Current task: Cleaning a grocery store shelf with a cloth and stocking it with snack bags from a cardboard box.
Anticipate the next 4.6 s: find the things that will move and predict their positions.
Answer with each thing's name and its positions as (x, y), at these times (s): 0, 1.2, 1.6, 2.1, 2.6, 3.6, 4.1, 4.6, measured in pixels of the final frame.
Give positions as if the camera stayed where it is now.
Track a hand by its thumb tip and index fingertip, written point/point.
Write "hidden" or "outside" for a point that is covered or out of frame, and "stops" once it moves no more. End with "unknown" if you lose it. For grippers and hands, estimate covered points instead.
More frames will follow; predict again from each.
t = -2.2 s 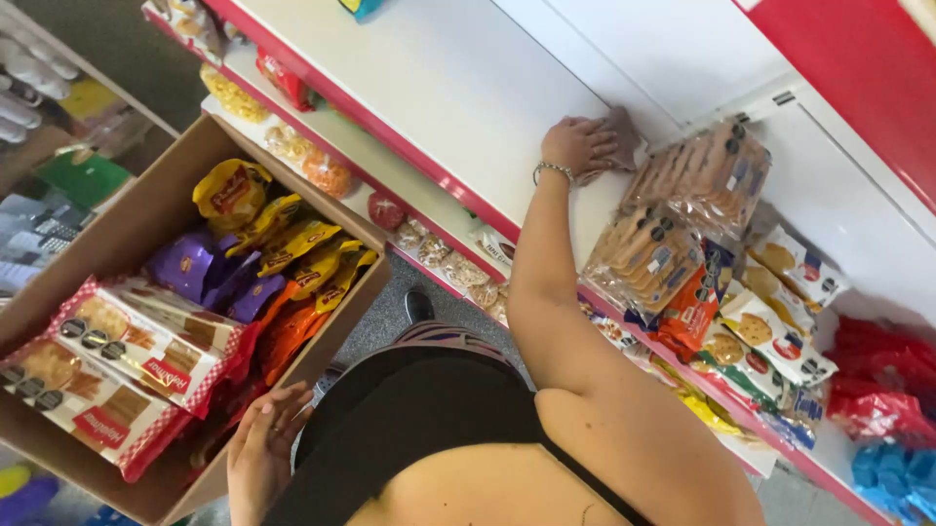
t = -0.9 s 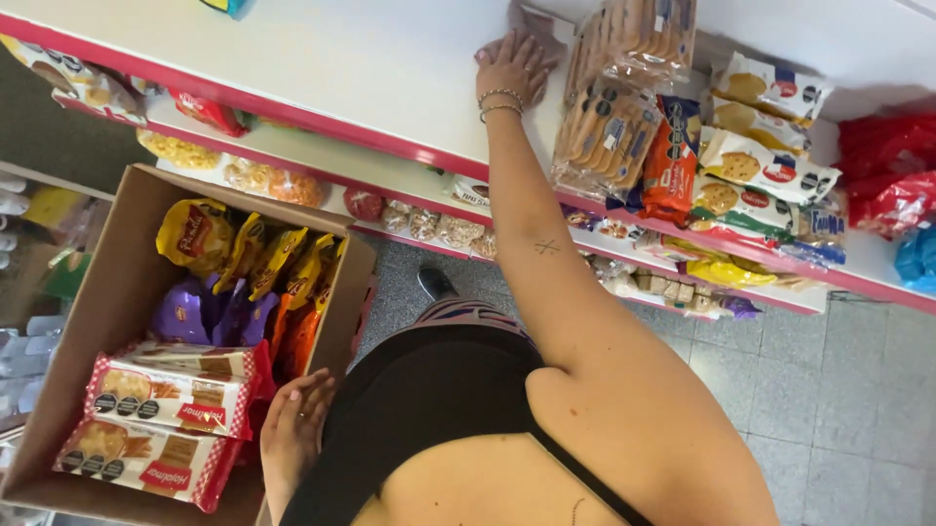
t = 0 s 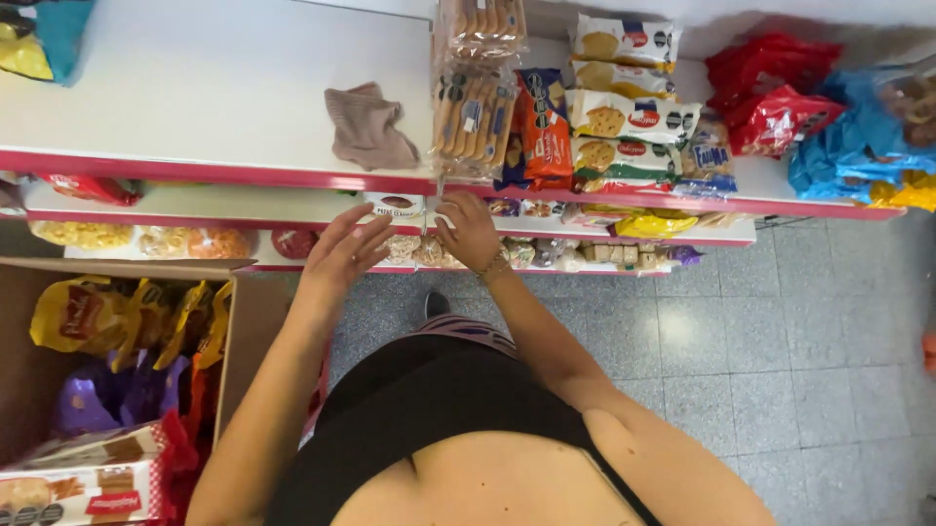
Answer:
clear-wrapped stack of biscuits: (472, 118) (482, 123) (478, 123) (468, 146) (473, 132) (476, 120) (477, 126) (471, 132)
clear-wrapped stack of biscuits: (480, 26) (480, 26) (480, 50) hidden hidden (474, 54) hidden hidden
left hand: (358, 232)/(369, 205) (453, 78)/(445, 83) (428, 12)/(444, 32) (455, 16)/(456, 22) (434, 75)/(435, 65) outside outside/(429, 9) (434, 44)/(426, 29)
right hand: (435, 217)/(434, 208) (451, 172)/(464, 119) (444, 160)/(460, 109) (437, 61)/(461, 14) (470, 99)/(513, 61) (483, 46)/(535, 4) (461, 33)/outside (450, 104)/(477, 62)

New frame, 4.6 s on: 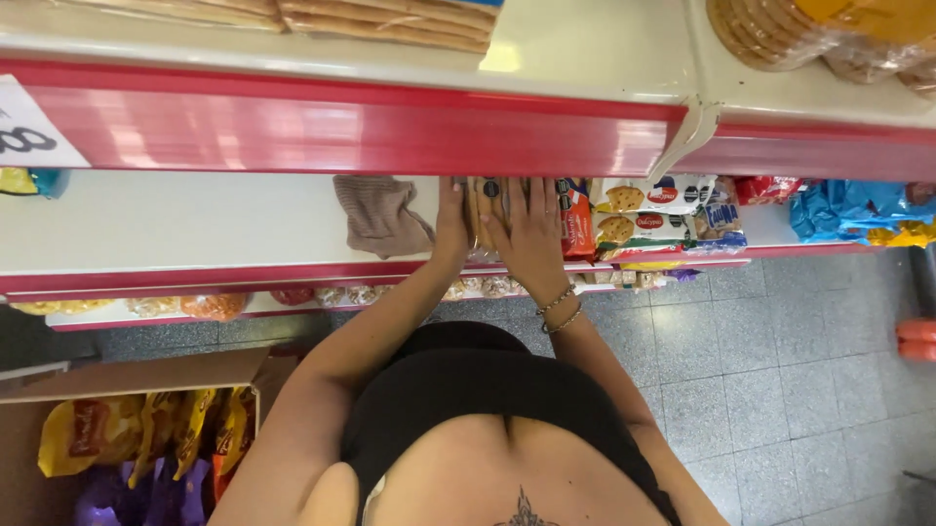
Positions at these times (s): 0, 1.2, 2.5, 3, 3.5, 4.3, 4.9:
brown cleaning cloth: (382, 215) (260, 142) (240, 271) (261, 265) stops
left hand: (471, 168)/(456, 140) (331, 519)/(343, 500) outside outside outside outside outside
right hand: (484, 216)/(510, 171) (228, 184)/(221, 146) (221, 320)/(211, 298) outside outside outside outside

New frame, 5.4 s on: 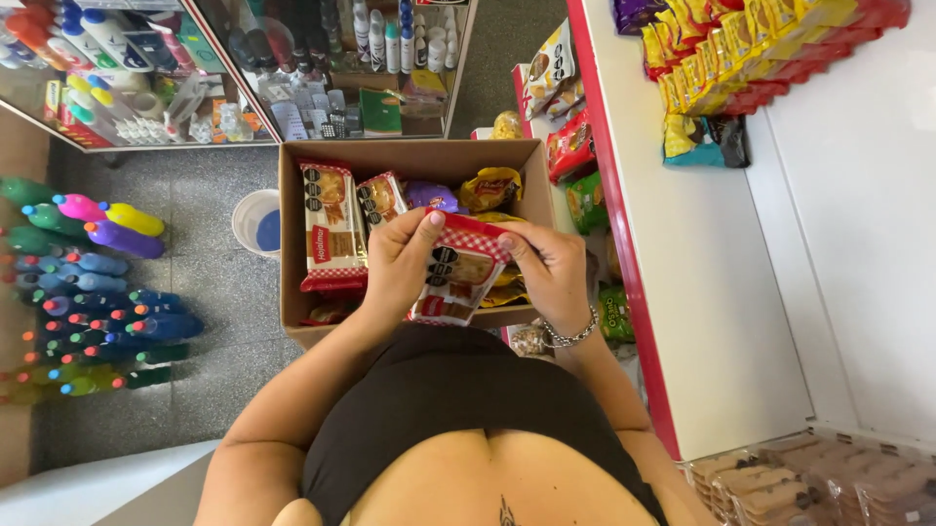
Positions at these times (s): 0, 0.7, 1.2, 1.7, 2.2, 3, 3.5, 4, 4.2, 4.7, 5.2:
red and white Hojalmar pastry pack: (458, 269) (507, 244) (494, 255) (523, 236) (703, 309) (782, 403) (786, 409) (764, 412) stops
red and white Hojalmar pastry pack: (382, 203) (382, 203) (382, 203) (382, 203) (382, 203) (382, 203) (382, 203) (382, 203) (392, 219) (472, 227) (496, 263)
left hand: (434, 219)/(448, 225) (441, 224)/(445, 216) (401, 219)/(400, 224) (403, 206)/(427, 233) (479, 253)/(480, 263) (469, 267)/(465, 281) (461, 266)/(461, 278) (336, 199)/(330, 198) (379, 222)/(392, 211) (494, 243)/(464, 191) (453, 233)/(449, 209)
right hand: (497, 234)/(491, 232) (615, 212)/(597, 214) (593, 254)/(584, 243) (674, 269)/(632, 219) (692, 316)/(729, 330) (721, 379)/(762, 397) (731, 392)/(775, 412) (704, 356)/(748, 355) (693, 335)/(729, 326) (487, 294)/(533, 226) (630, 235)/(539, 233)

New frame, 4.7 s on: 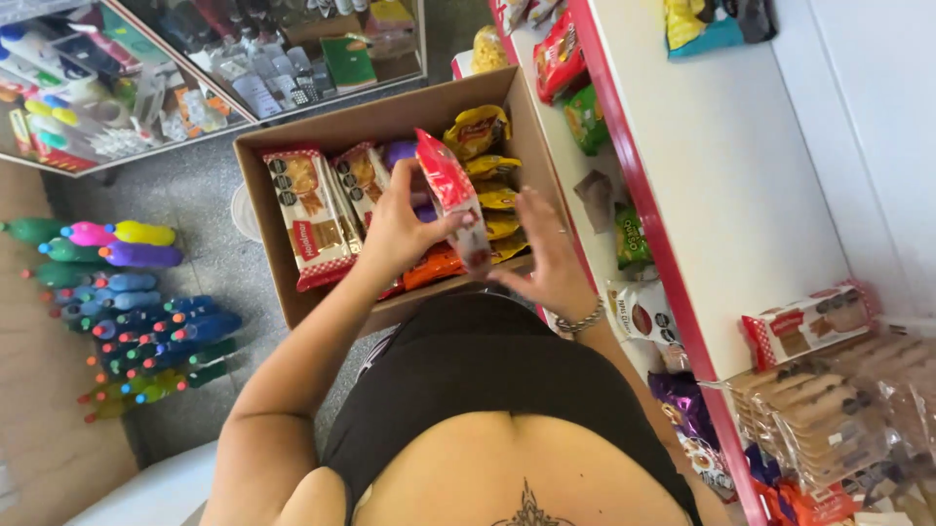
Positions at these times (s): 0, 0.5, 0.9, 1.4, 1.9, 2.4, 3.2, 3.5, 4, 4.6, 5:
red and white Hojalmar pastry pack: (453, 202) (486, 237) (484, 227) (473, 237) (470, 255) (482, 254) (547, 218) (618, 229) (828, 321) (844, 315) (848, 318)
left hand: (475, 223)/(433, 168) (429, 222)/(421, 193) (410, 222)/(428, 198) (366, 225)/(404, 200) (362, 214)/(387, 237) (365, 219)/(369, 249) (454, 266)/(476, 229) (557, 279)/(560, 236) (577, 296)/(590, 285) (514, 277)/(523, 272) (514, 281)/(523, 276)
right hand: (481, 276)/(514, 194) (623, 190)/(523, 201) (576, 203)/(552, 225) (576, 213)/(570, 218) (573, 219)/(568, 252) (607, 220)/(597, 241) (539, 253)/(540, 234) (609, 279)/(620, 248) (818, 341)/(837, 344) (791, 299)/(846, 318) (790, 316)/(846, 325)

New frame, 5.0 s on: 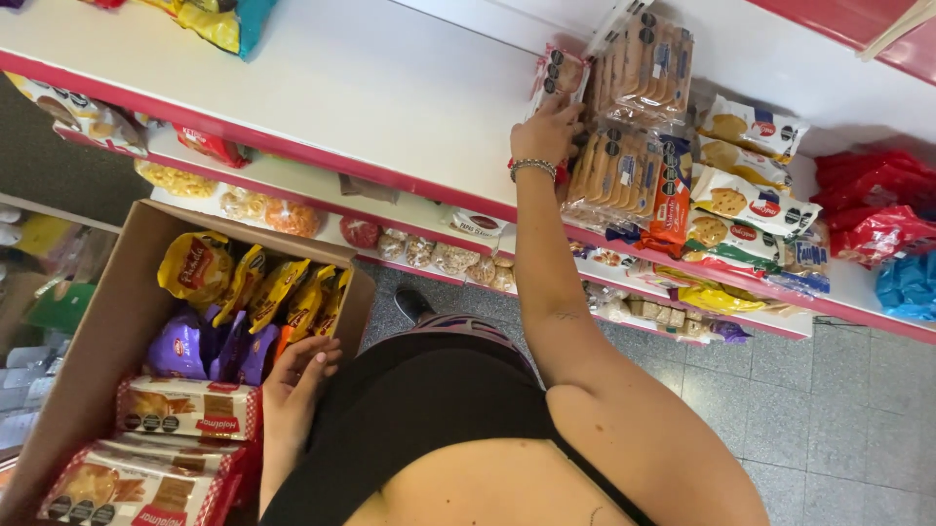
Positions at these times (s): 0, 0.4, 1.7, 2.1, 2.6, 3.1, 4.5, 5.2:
red and white Hojalmar pastry pack: (556, 94) (553, 90) (521, 152) stops
red and white Hojalmar pastry pack: (187, 409) (187, 409) (162, 406) (188, 372) (248, 354) (257, 390) (267, 388) (271, 385)
left hand: (323, 356)/(329, 340) (324, 358)/(328, 340) (236, 384)/(239, 386) (131, 425)/(48, 432) (137, 472)/(117, 446) (169, 491)/(172, 472) (132, 481)/(173, 478) (177, 456)/(209, 459)
right hand: (533, 128)/(563, 95) (532, 134)/(562, 94) (333, 249)/(313, 220) (305, 339)/(270, 287) (323, 247)/(298, 284) (304, 296)/(288, 301) (268, 276)/(296, 301) (264, 297)/(302, 324)

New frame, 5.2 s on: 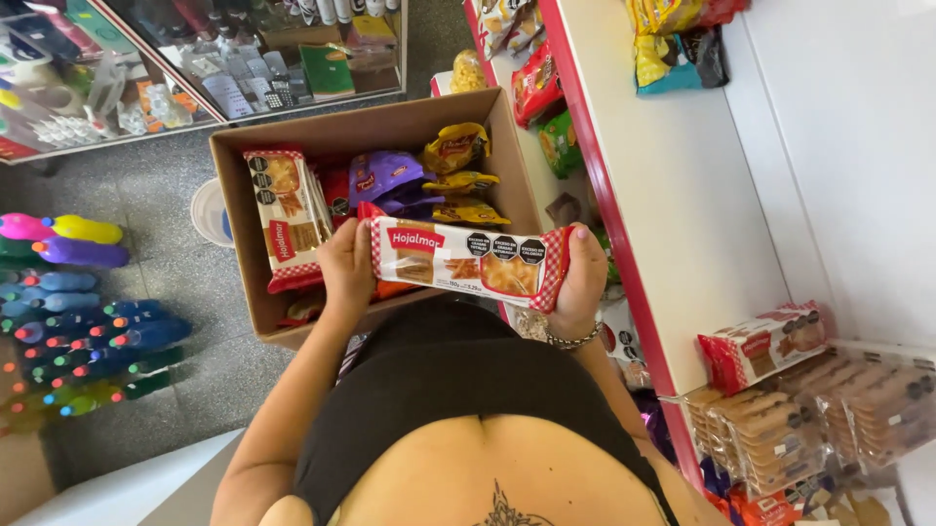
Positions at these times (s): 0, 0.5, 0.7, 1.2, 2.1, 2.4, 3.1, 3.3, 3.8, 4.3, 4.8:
red and white Hojalmar pastry pack: (465, 260) (444, 269) (436, 267) (462, 309) (811, 354) (808, 350) (787, 348) stops
red and white Hojalmar pastry pack: (285, 216) (285, 216) (285, 216) (285, 216) (285, 216) (285, 216) (285, 216) (285, 216) (287, 194) (392, 245) (436, 253)
left hand: (366, 223)/(369, 247) (303, 233)/(316, 276) (296, 233)/(314, 263) (404, 277)/(430, 266) (804, 367)/(804, 347) (800, 347)/(799, 335) (719, 316)/(729, 307) (547, 258)/(553, 254) (315, 228)/(262, 192) (354, 304)/(368, 232) (325, 241)/(294, 198)
right hand: (582, 223)/(568, 260) (591, 224)/(575, 241) (585, 217)/(563, 237) (571, 255)/(544, 272) (652, 386)/(643, 376) (697, 412)/(683, 400) (667, 382)/(654, 372) (641, 357)/(627, 352) (471, 332)/(460, 332) (425, 237)/(439, 206) (517, 228)/(507, 234)

